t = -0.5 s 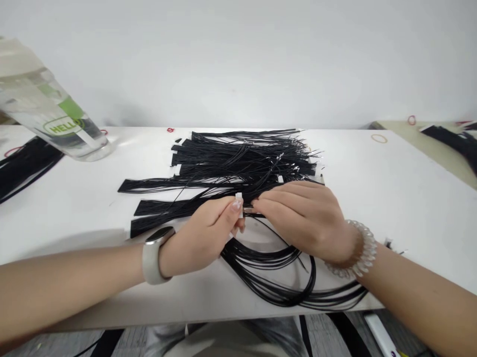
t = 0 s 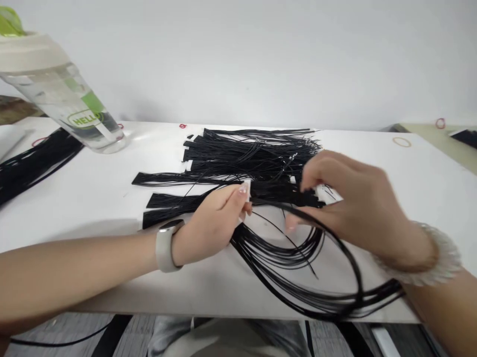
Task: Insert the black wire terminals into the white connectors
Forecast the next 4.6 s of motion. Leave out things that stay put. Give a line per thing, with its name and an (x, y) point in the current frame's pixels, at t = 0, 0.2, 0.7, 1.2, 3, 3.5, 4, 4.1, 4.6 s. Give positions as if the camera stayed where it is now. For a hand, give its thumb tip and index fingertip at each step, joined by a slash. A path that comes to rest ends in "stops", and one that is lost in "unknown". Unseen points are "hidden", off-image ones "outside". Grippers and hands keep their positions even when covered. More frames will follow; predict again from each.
black wire harness with white connectors: (279, 283) (280, 259) (277, 256) (271, 258) hidden (278, 304) (283, 308) (281, 290) (283, 248)
left hand: (248, 186)/(246, 214) (234, 173)/(240, 199) (240, 174)/(242, 200) (242, 179)/(241, 208) unknown
right hand: (287, 209)/(313, 197) (291, 240)/(334, 245) (281, 233)/(287, 244) (407, 115)/(413, 77) (183, 301)/(168, 272) unknown

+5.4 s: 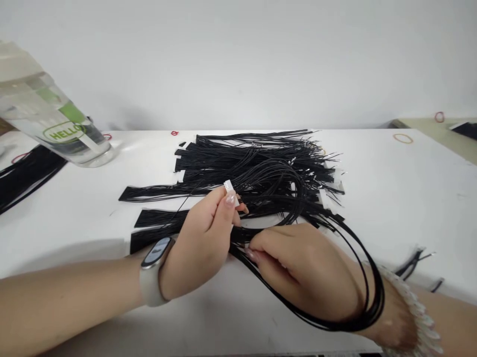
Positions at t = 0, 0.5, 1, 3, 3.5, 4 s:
black wire harness with white connectors: (276, 293) (275, 287) (278, 266) (278, 346) stops
left hand: (231, 192)/(236, 214) (232, 191)/(236, 216) (234, 190)/(236, 220) (223, 201)/(217, 207) outside unknown
right hand: (258, 252)/(263, 264) (259, 250)/(259, 263) (415, 121)/(397, 96) (281, 206)/(277, 203) (307, 157)/(301, 151) (329, 152)/(327, 118)

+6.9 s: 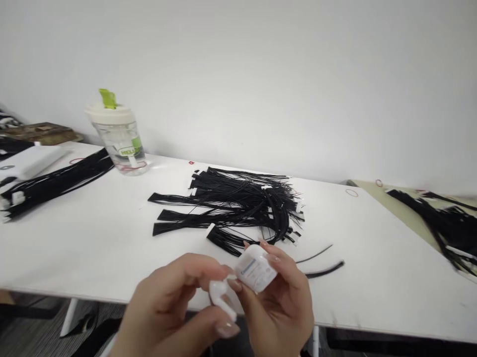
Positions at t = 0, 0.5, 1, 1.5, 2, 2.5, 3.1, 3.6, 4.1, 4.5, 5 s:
black wire harness with white connectors: (242, 243) (242, 243) (242, 243) (242, 243) (242, 243) (242, 243) (242, 243) (242, 243) (242, 243) (242, 243) (249, 256)
white earbud charging case: (255, 268) (243, 278) (242, 278) (241, 279) (236, 288) (225, 268) (352, 186) stops
white wireless earbud: (221, 297) (223, 275) (211, 267) (213, 293) (212, 299) hidden hidden hidden hidden hidden hidden
left hand: (231, 312)/(226, 290) (226, 278)/(220, 272) (214, 265)/(204, 265) (233, 328)/(200, 296) outside/(194, 283) (216, 288)/(210, 245) (209, 184)/(209, 174) (227, 169)/(223, 166) (241, 173)/(236, 175) (236, 217)/(219, 220) (232, 239)/(221, 242)
right hand: (243, 282)/(270, 263) (228, 293)/(249, 271) (227, 301)/(253, 272) (225, 300)/(247, 274) (215, 317)/(235, 277) (220, 288)/(240, 259) (348, 189)/(357, 187) unknown

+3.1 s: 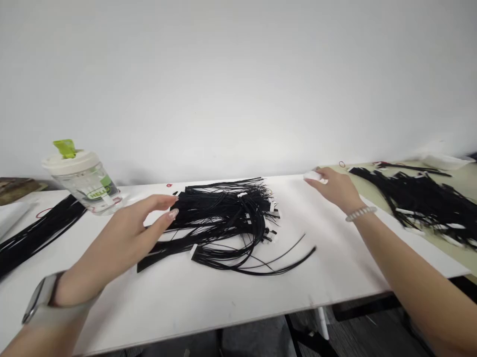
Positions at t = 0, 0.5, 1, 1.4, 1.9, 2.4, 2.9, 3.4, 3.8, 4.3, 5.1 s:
black wire harness with white connectors: (231, 263) (231, 263) (231, 263) (231, 263) (230, 268) (229, 262) (225, 273) (224, 270) (224, 262) (228, 274) (228, 273)
left hand: (175, 215)/(177, 203) (193, 194)/(192, 189) (207, 195)/(206, 195) (211, 235)/(198, 241) (213, 255)/(205, 259) (214, 233)/(209, 246) (209, 224)/(206, 244) (205, 222)/(202, 243) (203, 220)/(203, 241) (207, 226)/(206, 244) (210, 226)/(208, 243)

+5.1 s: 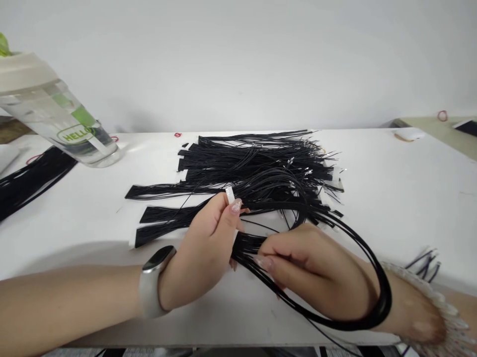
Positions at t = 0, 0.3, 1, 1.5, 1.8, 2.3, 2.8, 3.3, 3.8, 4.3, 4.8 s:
black wire harness with white connectors: (276, 288) (274, 280) (276, 278) (272, 282) (276, 283) (283, 302) (282, 308) (280, 308) (287, 313) (287, 281) (278, 282)
left hand: (239, 200)/(235, 226) (240, 198)/(238, 223) (239, 197)/(234, 227) (236, 198)/(235, 229) (241, 199)/(241, 227) (249, 207)/(243, 238) (251, 214)/(241, 244) (253, 219)/(247, 248) (258, 219)/(252, 248) (235, 194)/(237, 220) (236, 195)/(235, 225)
right hand: (262, 260)/(288, 283) (270, 258)/(288, 273) (392, 140)/(392, 142) (420, 118)/(450, 62) (308, 197)/(289, 186) (276, 213)/(285, 221) (285, 219)/(297, 228) (293, 225)/(298, 236) (283, 219)/(297, 229) (328, 225)/(380, 234) (260, 256)/(295, 274)

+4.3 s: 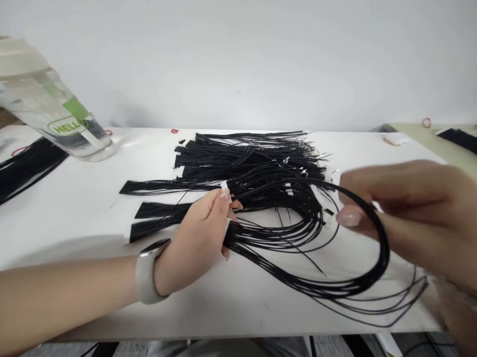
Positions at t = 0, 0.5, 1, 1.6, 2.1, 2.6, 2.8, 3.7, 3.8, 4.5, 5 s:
black wire harness with white connectors: (279, 273) (271, 275) (273, 272) (269, 286) (269, 290) (266, 290) (265, 289) (276, 285) (273, 285) (276, 292) (269, 289)
left hand: (232, 190)/(233, 217) (232, 191)/(230, 221) (234, 191)/(235, 219) (241, 199)/(236, 229) (240, 198)/(237, 228) (240, 201)/(240, 229) (242, 203)/(237, 233) (233, 193)/(233, 223) (234, 192)/(235, 221) (248, 199)/(238, 223) (239, 196)/(237, 223)
right hand: (319, 220)/(366, 229) (255, 250)/(287, 268) (310, 195)/(311, 200) (286, 204)/(283, 206) (285, 213)/(284, 218) (288, 211)/(279, 217) (285, 215)/(277, 222) (303, 235)/(341, 247) (274, 270)/(298, 285) (259, 259)/(268, 271) (260, 259)/(272, 273)

